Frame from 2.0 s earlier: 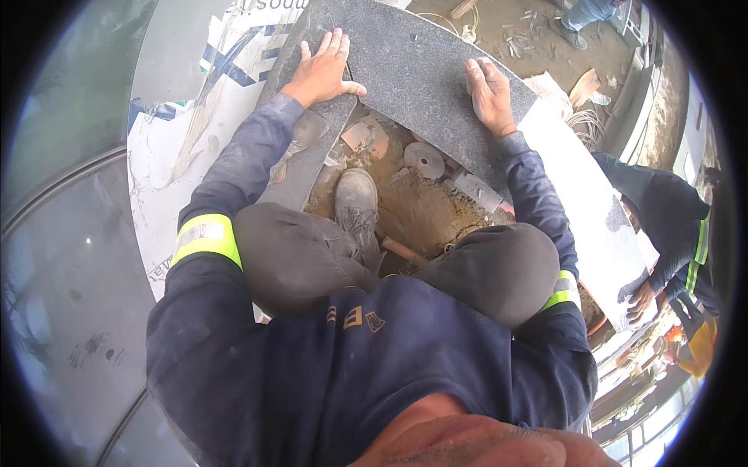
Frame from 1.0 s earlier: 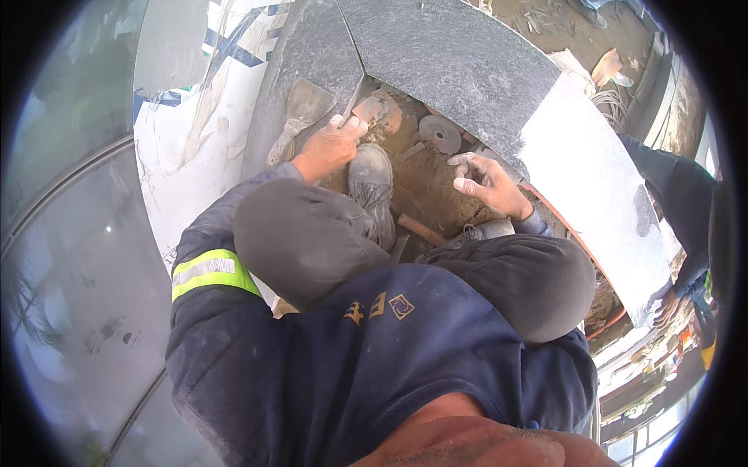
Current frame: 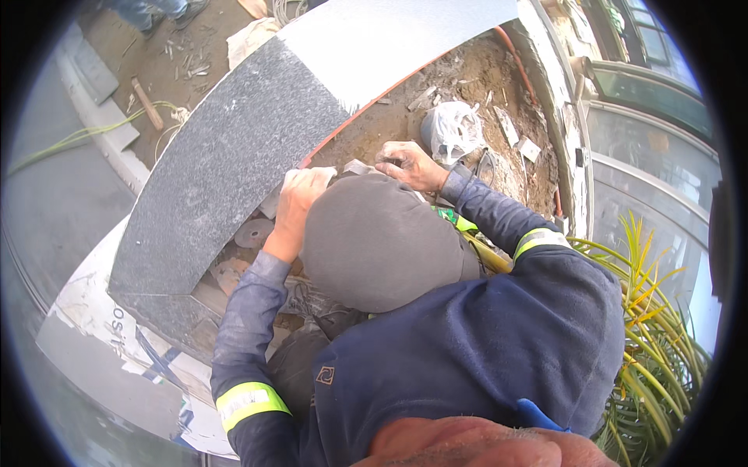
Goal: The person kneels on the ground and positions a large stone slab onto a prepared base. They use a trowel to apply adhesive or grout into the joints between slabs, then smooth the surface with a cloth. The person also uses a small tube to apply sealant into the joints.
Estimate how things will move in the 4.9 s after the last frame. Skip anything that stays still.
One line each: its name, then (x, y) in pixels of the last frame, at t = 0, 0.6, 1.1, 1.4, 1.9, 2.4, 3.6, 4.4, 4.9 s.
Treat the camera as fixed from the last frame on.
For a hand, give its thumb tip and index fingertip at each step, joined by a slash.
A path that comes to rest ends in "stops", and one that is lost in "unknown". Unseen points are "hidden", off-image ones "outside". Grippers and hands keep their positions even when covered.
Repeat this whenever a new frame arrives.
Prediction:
small stone shim strip: hidden (348, 149) (359, 145) (353, 152) (363, 155) (214, 214) (244, 286) (243, 291) (249, 292)
left hand: (339, 194)/(335, 173) (310, 237)/(306, 225) (299, 260)/(296, 251) (264, 277)/(260, 271) (264, 279)/(259, 276) (257, 251)/(243, 232) (270, 293)/(280, 281) (255, 330)/(252, 305) (252, 331)/(253, 307)
right hand: (381, 170)/(381, 164) (356, 161)/(355, 148) (375, 152)/(374, 143) (364, 170)/(366, 145) (374, 167)/(375, 149) (217, 229)/(216, 235) (237, 287)/(232, 283) (231, 289)/(236, 295) (235, 291)/(241, 296)

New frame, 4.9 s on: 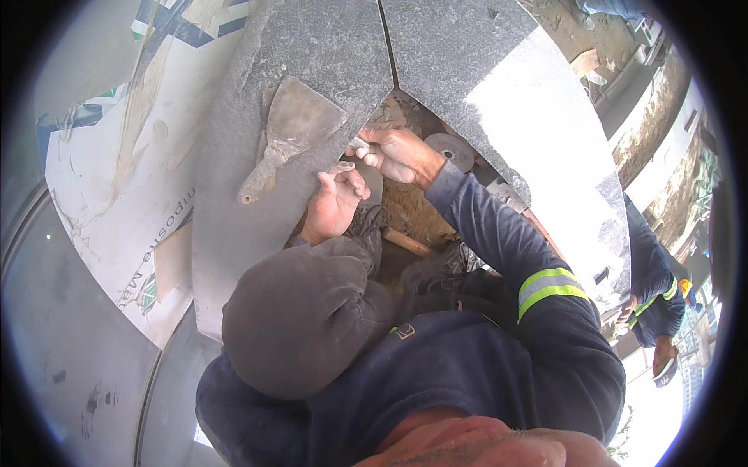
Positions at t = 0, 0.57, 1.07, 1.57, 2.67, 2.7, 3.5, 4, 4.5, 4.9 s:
left hand: (315, 174)/(352, 166) (329, 153)/(338, 162) (327, 156)/(329, 173) (327, 159)/(331, 173) (391, 212)/(396, 215) (401, 227)/(402, 227) (383, 42)/outside (372, 38)/outside outside outside
right hand: (359, 127)/(350, 136) (364, 124)/(355, 140) (358, 133)/(359, 139) (360, 139)/(356, 142) (401, 178)/(402, 200) (421, 189)/(422, 206) (575, 137)/(550, 140) (523, 91)/(508, 84) (537, 90)/(563, 61) (537, 89)/(566, 63)

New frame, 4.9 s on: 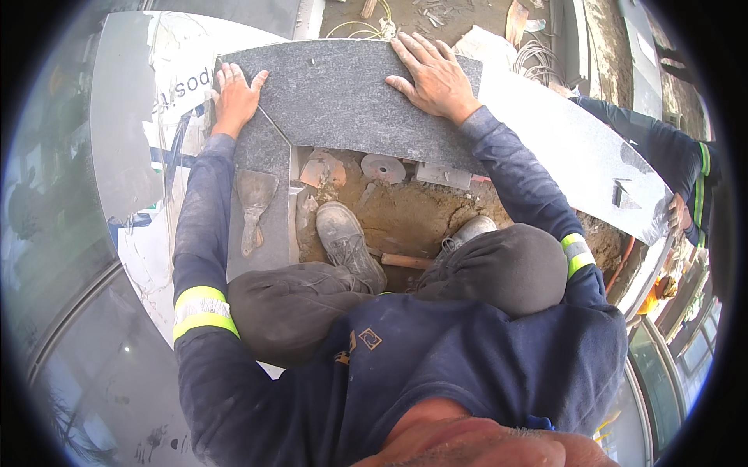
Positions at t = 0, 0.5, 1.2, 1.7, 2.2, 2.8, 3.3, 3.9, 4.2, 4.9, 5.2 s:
small stone shim strip: (617, 194) (617, 194) (617, 194) (586, 236) (486, 193) (463, 192) (396, 170) (399, 170) (400, 168) (395, 170) (394, 171)
left hand: (269, 74)/(236, 62) (358, 134)/(360, 126) (396, 117)/(412, 78) (362, 178)/(390, 140) (345, 135)/(380, 119) (345, 134)/(384, 120) (336, 147)/(360, 117) (341, 152)/(357, 126) (341, 149)/(357, 124) (342, 152)/(354, 129) (353, 166)/(358, 165)
right hand: (392, 77)/(397, 40) (389, 81)/(392, 42) (623, 206)/(639, 221) (576, 243)/(576, 225) (486, 199)/(481, 183) (459, 210)/(459, 190) (396, 178)/(391, 169) (397, 177)/(397, 167) (399, 176)/(399, 173) (396, 170)/(391, 171) (400, 171)/(392, 171)

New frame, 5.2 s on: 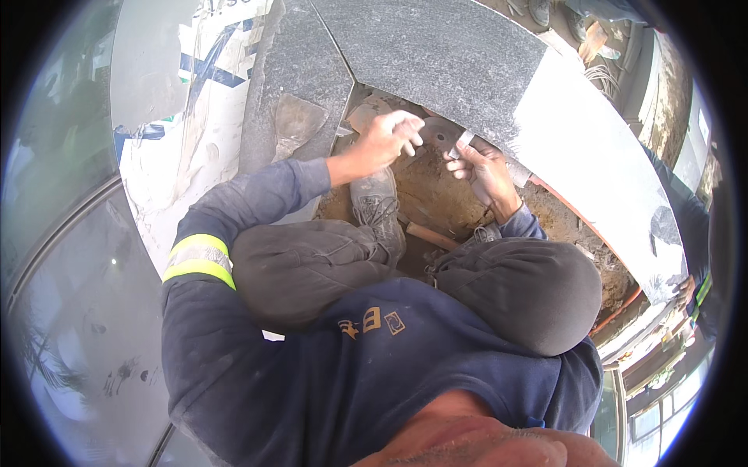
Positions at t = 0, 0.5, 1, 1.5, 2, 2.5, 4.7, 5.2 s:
long dark granite slab: (526, 99) (526, 99) (526, 99) (526, 99) (526, 99) (526, 99) (608, 183) (605, 188)
small stone shim strip: (652, 244) (652, 244) (652, 244) (644, 262) (632, 295) (640, 290) hidden hidden
left hand: (418, 125)/(419, 124) (393, 80)/(402, 103) (428, 202)/(423, 196) (495, 137)/(480, 125) (517, 142)/(505, 130) (497, 127)/(482, 118) (648, 205)/(664, 183) (649, 206)/(660, 184)
right hand: (461, 145)/(451, 142) (464, 145)/(454, 141) (633, 244)/(643, 233) (639, 267)/(645, 266) (629, 292)/(627, 300) (643, 288)/(642, 290) (636, 280)/(635, 279) (637, 279)/(637, 278)

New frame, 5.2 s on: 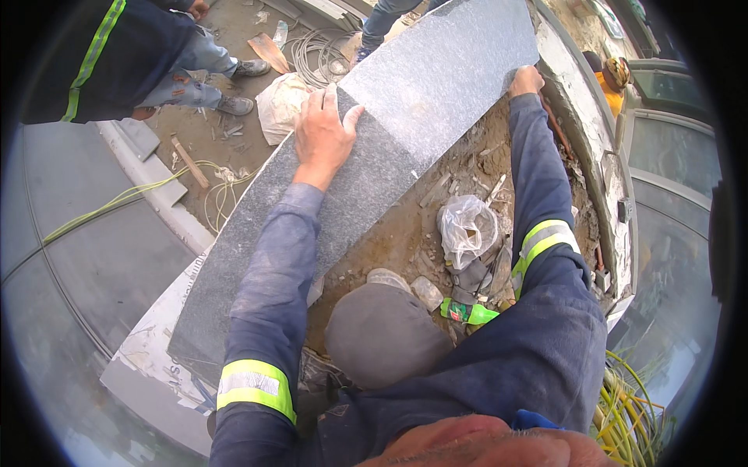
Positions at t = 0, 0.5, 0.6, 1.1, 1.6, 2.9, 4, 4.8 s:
long dark granite slab: (376, 131) (374, 119) (375, 119) (386, 119) (378, 108) (322, 152) stops
left hand: (360, 108)/(331, 85) (357, 109)/(329, 91) (357, 110)/(329, 90) (352, 113)/(326, 89) (350, 111)/(325, 88) (215, 329)/(213, 351) (199, 389)/(207, 375) (332, 456)/(338, 442)
right hand: (511, 67)/(510, 67) (509, 63)/(508, 61) (515, 61)/(511, 58) (532, 62)/(524, 55) (528, 61)/(516, 56) (332, 101)/(352, 60) (195, 408)/(196, 400) (240, 417)/(220, 380)

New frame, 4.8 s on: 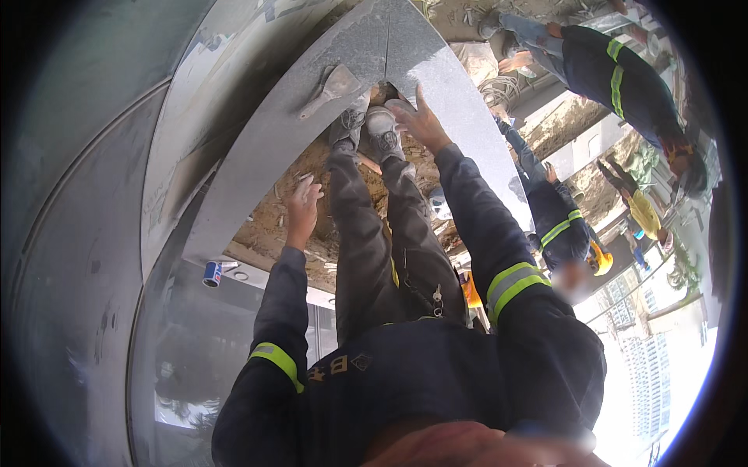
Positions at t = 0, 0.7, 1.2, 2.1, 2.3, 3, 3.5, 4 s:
open blue adhesive can: (213, 274) (213, 274) (213, 274) (213, 274) (213, 274) (215, 240) (220, 202) (232, 194)
left hand: (313, 189)/(310, 183) (345, 275)/(343, 275) (315, 265)/(318, 260) (266, 312)/(264, 298) (292, 295)/(295, 293) (203, 267)/(205, 276) (214, 204)/(199, 205) (225, 220)/(213, 229)
right hand: (392, 118)/(412, 92) (511, 194)/(513, 192) (333, 164)/(332, 144) (222, 259)/(220, 249) (217, 251)/(216, 244) (282, 253)/(286, 239) (302, 255)/(310, 247) (335, 234)/(343, 231)

